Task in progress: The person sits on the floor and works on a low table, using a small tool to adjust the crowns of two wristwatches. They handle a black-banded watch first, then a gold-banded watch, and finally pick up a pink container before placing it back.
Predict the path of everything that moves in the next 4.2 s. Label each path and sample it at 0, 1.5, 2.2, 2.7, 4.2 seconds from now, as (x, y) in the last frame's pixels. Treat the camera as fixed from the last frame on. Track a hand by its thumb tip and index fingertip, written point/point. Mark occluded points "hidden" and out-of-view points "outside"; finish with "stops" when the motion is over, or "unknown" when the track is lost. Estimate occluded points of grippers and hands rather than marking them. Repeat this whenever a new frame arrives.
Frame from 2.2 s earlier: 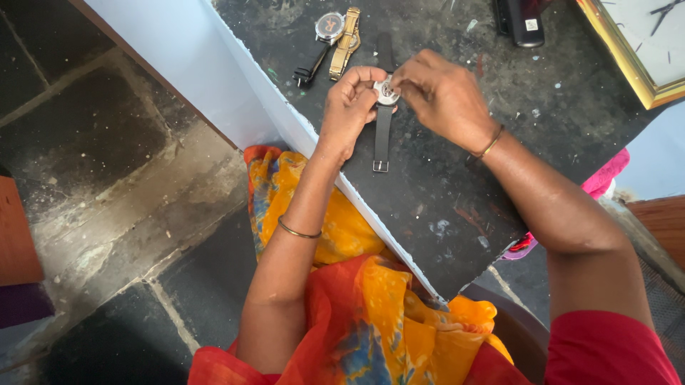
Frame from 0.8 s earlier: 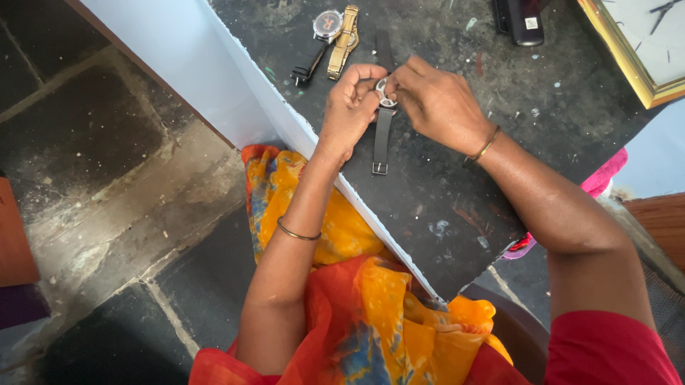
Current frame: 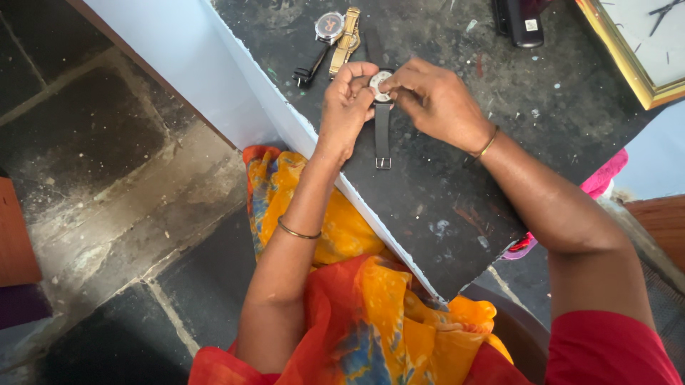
black-banded wristwatch: (382, 87) (385, 83) (391, 85) (392, 89) (366, 33)
right hand: (396, 96)/(386, 88) (385, 96)/(392, 76) (387, 103)/(396, 78) (386, 104)/(400, 83) (399, 52)/(407, 28)

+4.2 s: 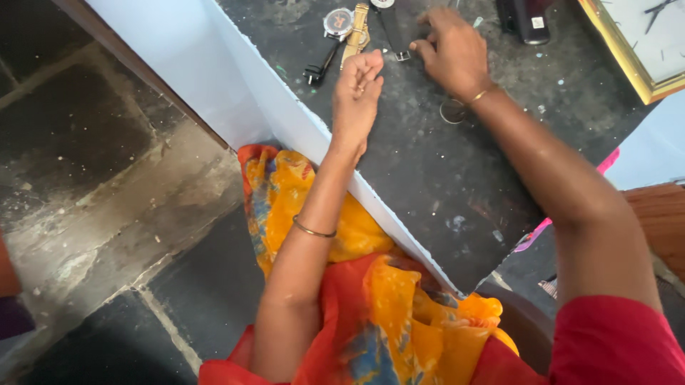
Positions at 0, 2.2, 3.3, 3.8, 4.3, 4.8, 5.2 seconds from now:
gold-banded wristwatch: (356, 36) (345, 38) (393, 130) (396, 130) (393, 130) (385, 127) (384, 127)
small metal tool: hidden hidden (433, 87) (431, 85) (419, 96) (394, 115) (390, 121)
left hand: (378, 83)/(378, 58) (359, 44)/(344, 34) (392, 148)/(390, 116) (397, 145)/(392, 116) (393, 146)/(384, 115) (383, 138)/(388, 112) (383, 137)/(384, 115)
right hand: (414, 46)/(423, 22) (408, 57)/(412, 46) (457, 67)/(454, 65) (444, 79)/(439, 81) (428, 96)/(424, 97) (409, 110)/(398, 107) (403, 114)/(393, 112)

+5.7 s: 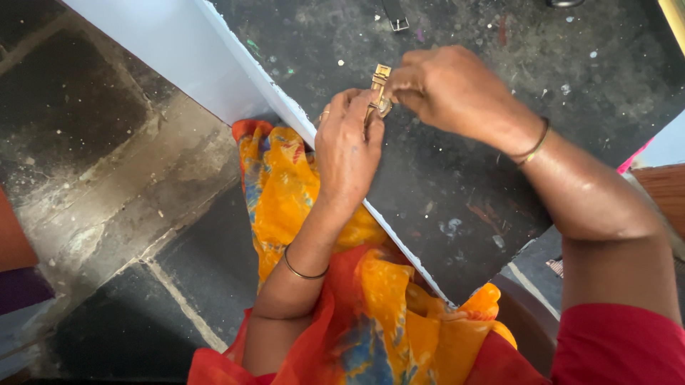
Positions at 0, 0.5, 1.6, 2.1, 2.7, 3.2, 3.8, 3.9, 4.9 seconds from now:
right hand: (399, 99)/(390, 89) (401, 93)/(391, 88) (397, 91)/(389, 88) (396, 93)/(390, 89) (401, 98)/(394, 98) (399, 94)/(393, 93) (393, 87)/(386, 84) stops

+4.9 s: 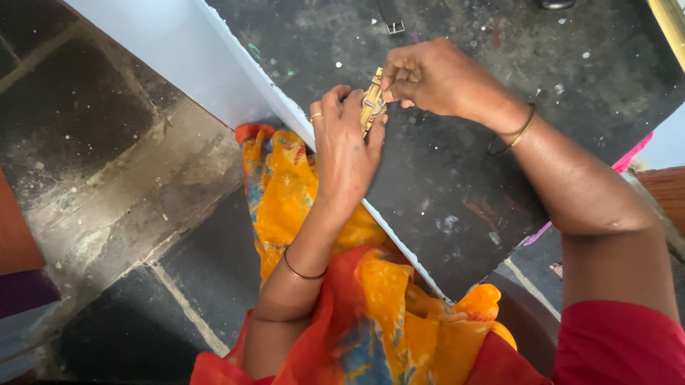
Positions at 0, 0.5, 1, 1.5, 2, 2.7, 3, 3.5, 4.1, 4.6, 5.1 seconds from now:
gold-banded wristwatch: (372, 104) (377, 84) (380, 77) (373, 68) (373, 67) (367, 68) (364, 67) (363, 66) (358, 60) stops
small metal tool: (382, 95) (383, 87) (383, 79) (384, 70) (384, 68) (376, 71) (371, 74) (372, 69) (365, 68) stops
left hand: (380, 120)/(361, 89) (383, 95)/(377, 64) (374, 76)/(377, 53) (364, 69)/(365, 48) (364, 67)/(365, 46) (358, 63)/(361, 49) (353, 61)/(358, 48) (352, 61)/(358, 44) (350, 61)/(351, 40) stops
right hand: (391, 88)/(387, 86) (395, 72)/(393, 68) (395, 66)/(396, 61) (396, 66)/(395, 60) (394, 65)/(394, 60) (387, 66)/(384, 62) (380, 72)/(380, 65) (383, 68)/(382, 63) (378, 68)/(378, 63) stops

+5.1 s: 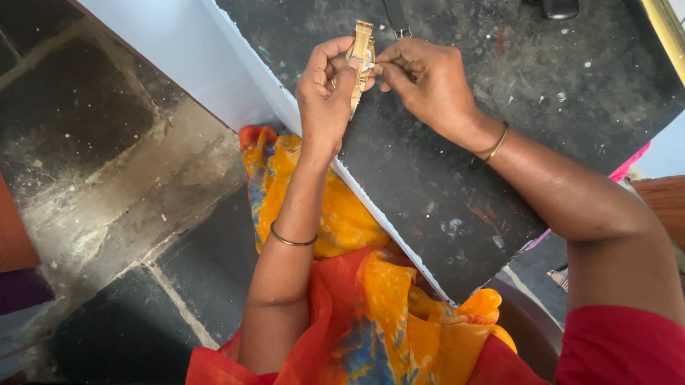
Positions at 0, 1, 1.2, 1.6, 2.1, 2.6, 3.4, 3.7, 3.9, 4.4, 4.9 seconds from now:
small metal tool: (370, 66) (374, 64) (374, 64) (375, 64) (372, 64) (372, 63) (370, 63) (370, 63) (373, 60) (381, 48) (374, 62)
right hand: (382, 67)/(379, 63) (386, 62)/(383, 59) (384, 64)/(382, 60) (386, 64)/(381, 62) (385, 67)/(385, 61) (383, 67)/(384, 62) (381, 66)/(380, 60) (380, 67)/(381, 62) (383, 63)/(386, 59) (392, 52)/(389, 37) (384, 64)/(381, 58)

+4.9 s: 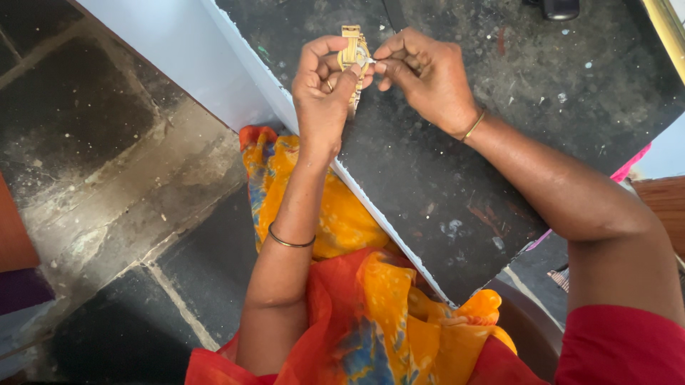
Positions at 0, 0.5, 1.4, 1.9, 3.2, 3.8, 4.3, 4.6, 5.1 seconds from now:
left hand: (356, 68)/(344, 41) (359, 70)/(333, 43) (360, 71)/(342, 45) (361, 68)/(349, 56) (359, 68)/(347, 59) stops

